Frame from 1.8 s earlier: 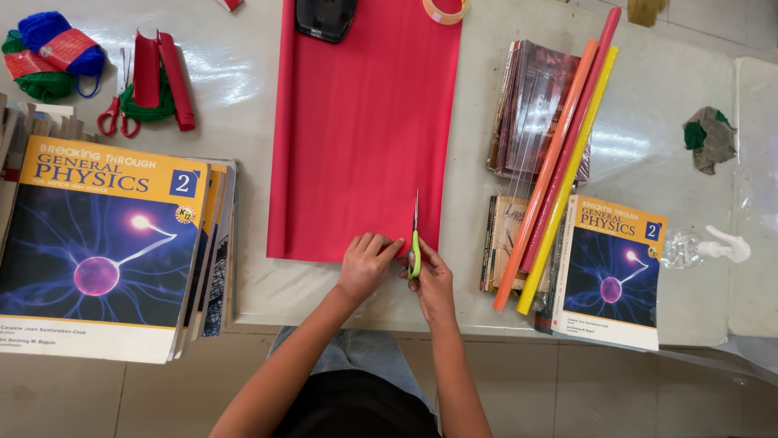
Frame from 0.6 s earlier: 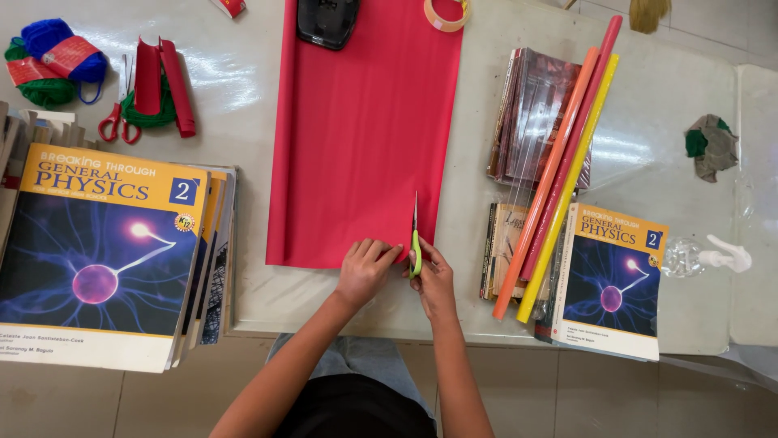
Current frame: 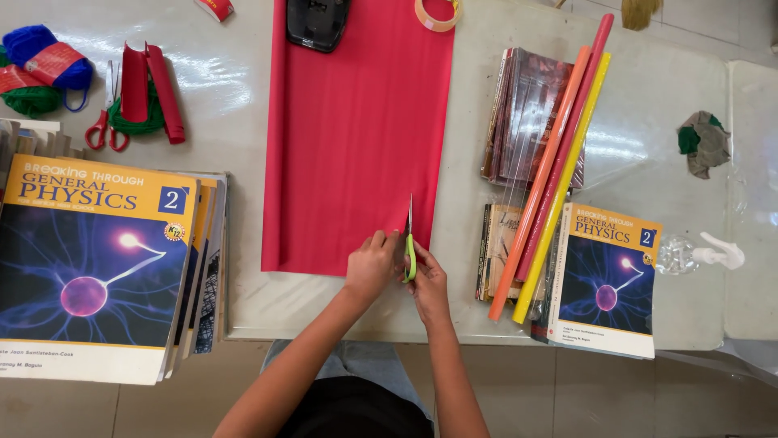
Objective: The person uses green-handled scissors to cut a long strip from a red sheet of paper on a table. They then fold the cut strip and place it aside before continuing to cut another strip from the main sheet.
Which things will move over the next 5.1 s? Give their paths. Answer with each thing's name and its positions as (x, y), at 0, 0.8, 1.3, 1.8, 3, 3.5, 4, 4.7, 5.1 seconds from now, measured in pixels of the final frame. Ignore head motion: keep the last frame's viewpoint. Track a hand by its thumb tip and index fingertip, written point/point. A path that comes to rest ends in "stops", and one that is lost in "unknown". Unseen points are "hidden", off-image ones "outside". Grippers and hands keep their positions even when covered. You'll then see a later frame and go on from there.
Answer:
green-handled scissors: (410, 240) (411, 233) (411, 232) (412, 227) (409, 224) (409, 217) (408, 216) (410, 210) (411, 210)
left hand: (396, 263)/(393, 231) (397, 259)/(400, 230) (397, 260)/(400, 230) (396, 256)/(399, 230) (393, 254)/(397, 230) (393, 253)/(397, 232) (393, 237)/(387, 217) (397, 228)/(394, 218) (396, 229)/(394, 219)
right hand: (407, 258)/(409, 241) (409, 252)/(411, 236) (410, 253)/(411, 236) (412, 245)/(410, 235) (407, 247)/(407, 233) (407, 235)/(405, 225) (408, 236)/(408, 224) stops

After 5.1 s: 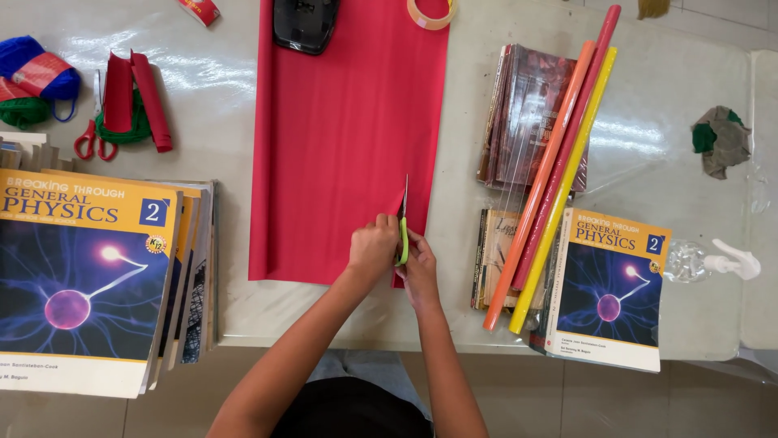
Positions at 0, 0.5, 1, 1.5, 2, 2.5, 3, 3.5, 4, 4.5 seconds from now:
green-handled scissors: (404, 220) (404, 220) (404, 219) (406, 210) (403, 205) (404, 203) (402, 204) (406, 206) (403, 203) (404, 199)
left hand: (390, 239)/(386, 229) (390, 241)/(387, 229) (390, 235)/(386, 229) (389, 232)/(386, 228) (388, 233)/(386, 228) (389, 232)/(386, 228) (389, 227)/(384, 226) (388, 219)/(384, 205) (390, 206)/(390, 193) (390, 207)/(391, 193)
right hand: (401, 242)/(402, 229) (399, 243)/(401, 228) (403, 241)/(402, 229) (404, 228)/(403, 219) (400, 224)/(404, 210) (398, 227)/(403, 206) (398, 226)/(404, 206) (403, 229)/(406, 209) (397, 225)/(400, 207) (397, 222)/(402, 203)

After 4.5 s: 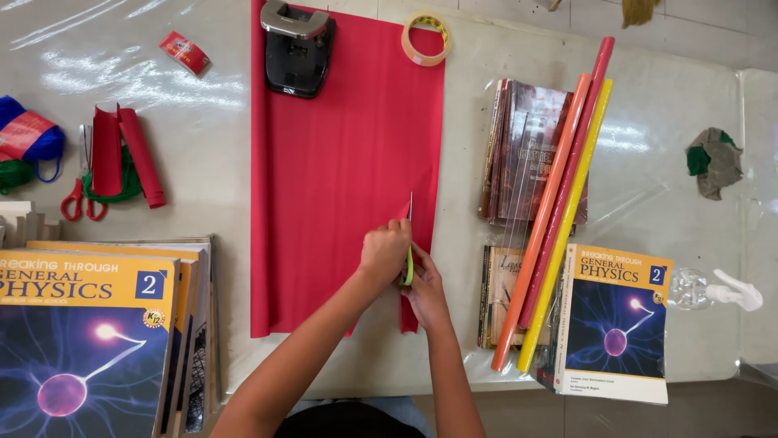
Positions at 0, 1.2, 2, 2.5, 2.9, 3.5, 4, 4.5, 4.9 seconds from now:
green-handled scissors: (410, 240) (408, 231) (411, 224) (410, 214) (410, 213) (410, 204) (409, 202) (410, 201) (411, 194)
left hand: (395, 246)/(396, 233) (396, 246)/(395, 236) (396, 247)/(395, 237) (394, 242)/(395, 236) (392, 243)/(395, 235) (395, 239)/(395, 233) (396, 238)/(398, 229) (399, 232)/(394, 235) (396, 209)/(391, 199)
right hand: (404, 265)/(408, 243) (405, 257)/(408, 234) (409, 250)/(411, 227) (408, 239)/(411, 218) (406, 240)/(410, 217) (408, 225)/(410, 206) (406, 230)/(411, 206) (407, 220)/(409, 202) (410, 216)/(411, 199)

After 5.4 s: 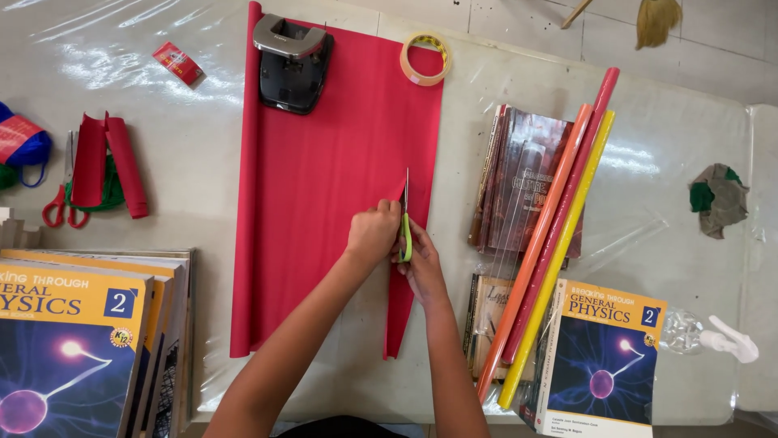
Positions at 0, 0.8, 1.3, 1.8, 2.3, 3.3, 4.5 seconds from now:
green-handled scissors: (406, 215) (405, 206) (404, 206) (404, 204) (406, 195) (407, 189) (407, 186)
left hand: (390, 228)/(387, 216) (390, 229)/(388, 216) (392, 227)/(388, 215) (388, 222)/(388, 217) (389, 222)/(387, 220) (391, 224)/(390, 221) (390, 204)/(390, 199)
right hand: (402, 240)/(404, 219) (403, 228)/(405, 210) (400, 231)/(404, 210) (400, 228)/(405, 207) (402, 218)/(405, 199) (403, 211)/(407, 191) (403, 210)/(406, 191)

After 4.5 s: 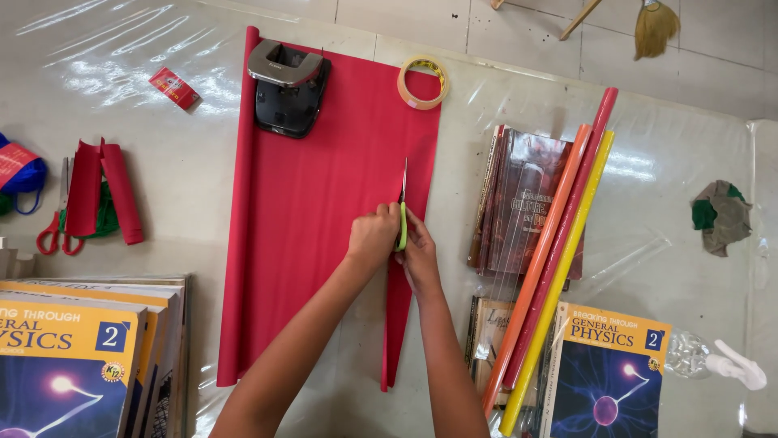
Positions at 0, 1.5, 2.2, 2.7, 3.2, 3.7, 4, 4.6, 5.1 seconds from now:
green-handled scissors: (404, 204) (403, 196) (404, 194) (407, 184) (409, 180) (409, 176) stops
right hand: (400, 228)/(403, 209) (399, 220)/(404, 198) (399, 217)/(404, 197) (402, 201)/(407, 184) (402, 197)/(406, 180) (405, 193)/(409, 178) (404, 192)/(409, 177) (405, 192)/(410, 177) (408, 187)/(411, 173)

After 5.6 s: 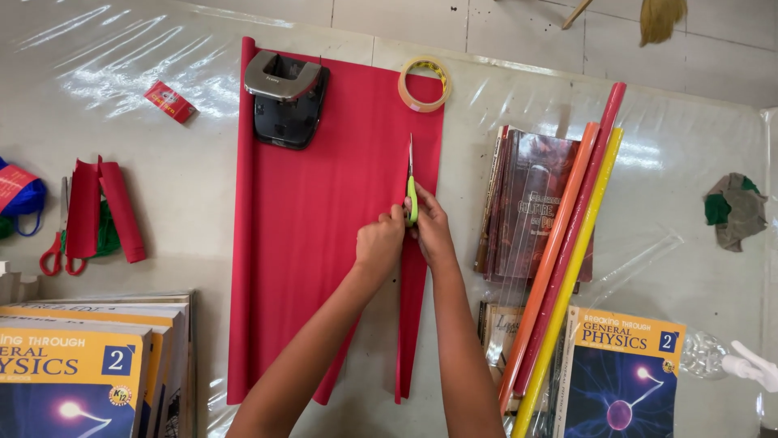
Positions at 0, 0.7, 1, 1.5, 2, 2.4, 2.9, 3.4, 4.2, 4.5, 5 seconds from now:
green-handled scissors: (411, 180) (411, 180) (420, 208) (376, 118) (377, 123) (373, 139) (373, 167) (464, 199) (419, 263) (417, 250) (418, 236)
large red paper sheet: (333, 227) (330, 226) (329, 231) (328, 232) (327, 235) (325, 250) (324, 272) (324, 286) stops
left hand: (393, 222)/(391, 222) (372, 185)/(371, 174) (360, 156)/(368, 128) (370, 160)/(367, 122) (367, 165)/(364, 127) (366, 180)/(362, 142) (367, 205)/(362, 166) (399, 244)/(385, 233) (400, 249)/(396, 252) stops
right hand: (407, 200)/(410, 184) (406, 201)/(411, 182) (421, 238)/(426, 208) (394, 148)/(387, 112) (389, 155)/(386, 119) (390, 172)/(384, 135) (389, 198)/(384, 163) (443, 229)/(468, 196) (420, 290)/(413, 282) (419, 275)/(413, 260) (423, 257)/(418, 243)

